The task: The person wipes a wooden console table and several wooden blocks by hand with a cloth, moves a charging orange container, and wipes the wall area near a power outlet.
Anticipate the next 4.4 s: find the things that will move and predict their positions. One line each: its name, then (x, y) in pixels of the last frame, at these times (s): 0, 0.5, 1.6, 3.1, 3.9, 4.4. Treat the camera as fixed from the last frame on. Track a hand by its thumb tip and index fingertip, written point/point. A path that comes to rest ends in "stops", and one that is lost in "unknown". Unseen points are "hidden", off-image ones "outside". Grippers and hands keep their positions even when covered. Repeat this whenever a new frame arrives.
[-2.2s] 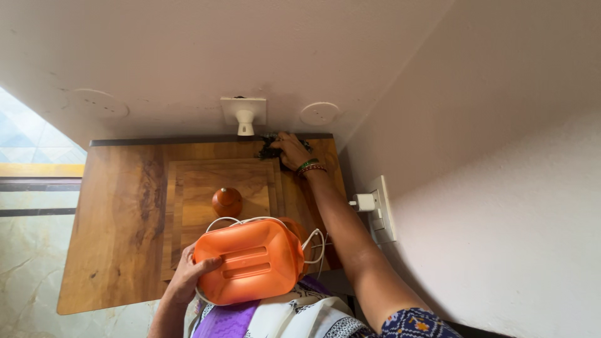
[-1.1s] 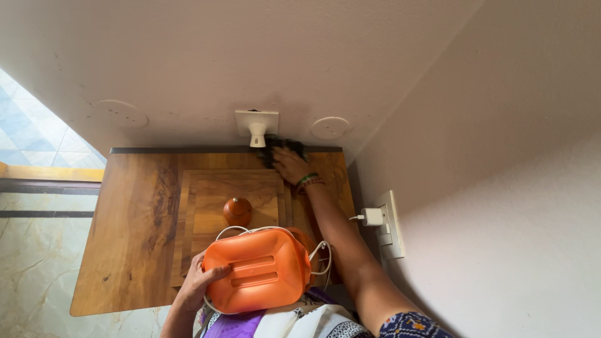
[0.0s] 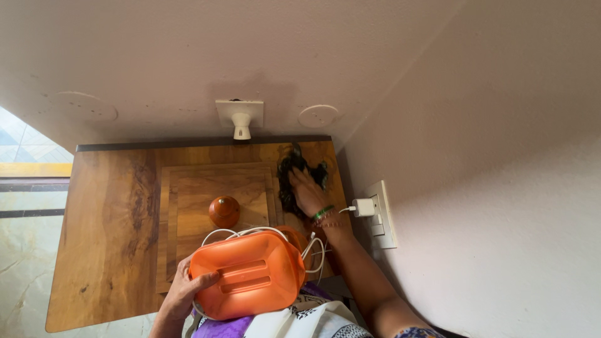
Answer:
dark cleaning cloth: (299, 176) (293, 147) (292, 156) (310, 184) (295, 161) (299, 175)
right hand: (303, 192)/(290, 171) (295, 159)/(283, 139) (289, 161)/(287, 145) (311, 204)/(303, 180) (292, 160)/(284, 150) (295, 175)/(287, 164)

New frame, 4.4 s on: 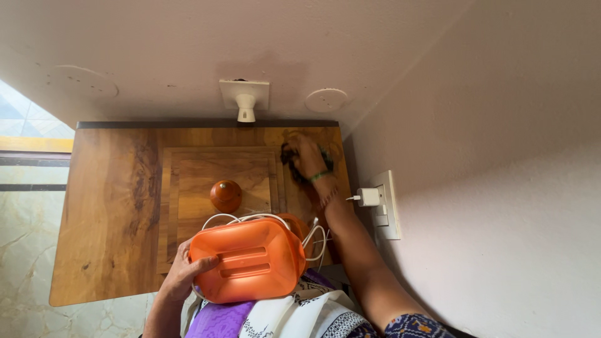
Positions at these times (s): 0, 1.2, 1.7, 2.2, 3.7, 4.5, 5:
dark cleaning cloth: (300, 159) (302, 145) (308, 179) (320, 141) (323, 194) (321, 186) (327, 135)
right hand: (297, 159)/(289, 147) (308, 145)/(297, 135) (308, 183)/(299, 171) (319, 136)/(314, 126) (333, 194)/(323, 182) (327, 184)/(320, 173) (328, 131)/(327, 122)

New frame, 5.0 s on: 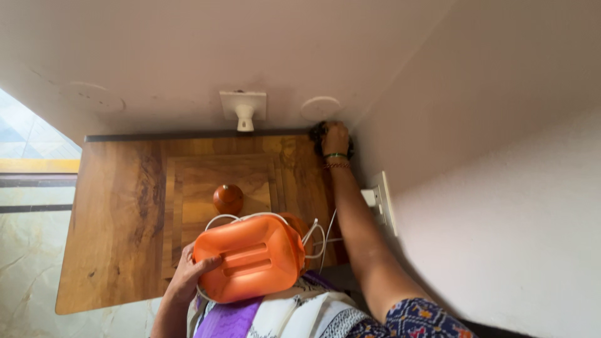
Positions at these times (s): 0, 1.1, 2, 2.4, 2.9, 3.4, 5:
dark cleaning cloth: (325, 140) (305, 182) (280, 183) (271, 155) (295, 203) (293, 154) hidden
left hand: (218, 259)/(224, 242) (218, 259)/(225, 242) (219, 258)/(226, 242) (218, 258)/(224, 241) (215, 257)/(221, 242) (219, 261)/(225, 244) (269, 231)/(273, 221)
right hand: (325, 136)/(325, 128) (298, 192)/(290, 180) (282, 193)/(281, 174) (275, 153)/(272, 148) (304, 207)/(291, 201) (299, 172)/(288, 153) (203, 220)/(186, 218)

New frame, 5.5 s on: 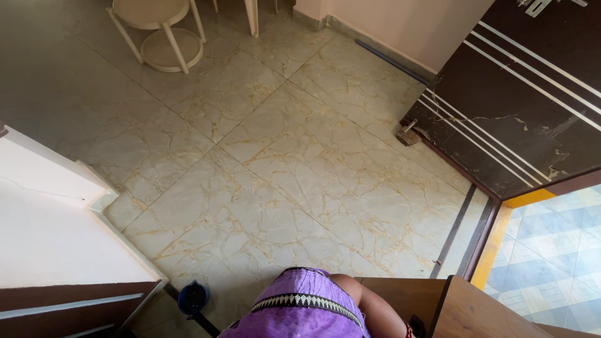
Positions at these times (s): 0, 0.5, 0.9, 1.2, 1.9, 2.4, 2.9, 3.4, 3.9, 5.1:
right hand: (383, 266)/(385, 252) (416, 313)/(421, 300) outside outside outside outside outside outside outside outside

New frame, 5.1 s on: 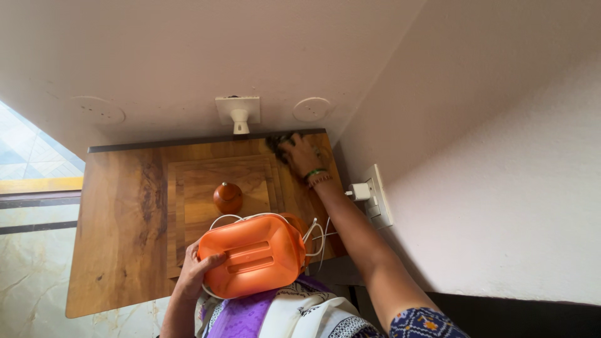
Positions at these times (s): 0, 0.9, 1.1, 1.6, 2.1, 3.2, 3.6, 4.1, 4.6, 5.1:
dark cleaning cloth: (285, 146) (303, 180) (299, 192) (313, 162) (312, 140) (306, 151) (308, 142) (287, 148) (292, 154) (300, 174)
right hand: (291, 153)/(284, 143) (312, 192)/(306, 175) (300, 191)/(300, 179) (317, 187)/(307, 162) (314, 160)/(305, 142) (313, 151)/(317, 137) (302, 154)/(298, 139) (290, 161)/(278, 148) (292, 166)/(280, 153) (303, 188)/(290, 174)

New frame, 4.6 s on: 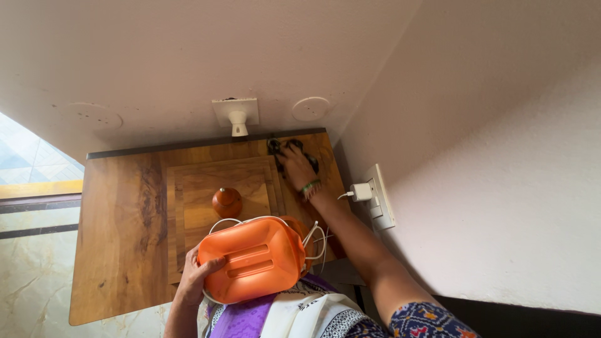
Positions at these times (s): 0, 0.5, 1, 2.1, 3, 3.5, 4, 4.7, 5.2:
dark cleaning cloth: (289, 153) (298, 174) (304, 138) (307, 154) (293, 146) (316, 145) (312, 169) (284, 164) (287, 164)
right hand: (289, 165)/(277, 153) (301, 187)/(288, 173) (309, 145)/(304, 128) (315, 178)/(312, 149) (280, 158)/(278, 141) (303, 150)/(313, 136) (314, 192)/(313, 172) (295, 184)/(284, 163) (301, 180)/(287, 161)

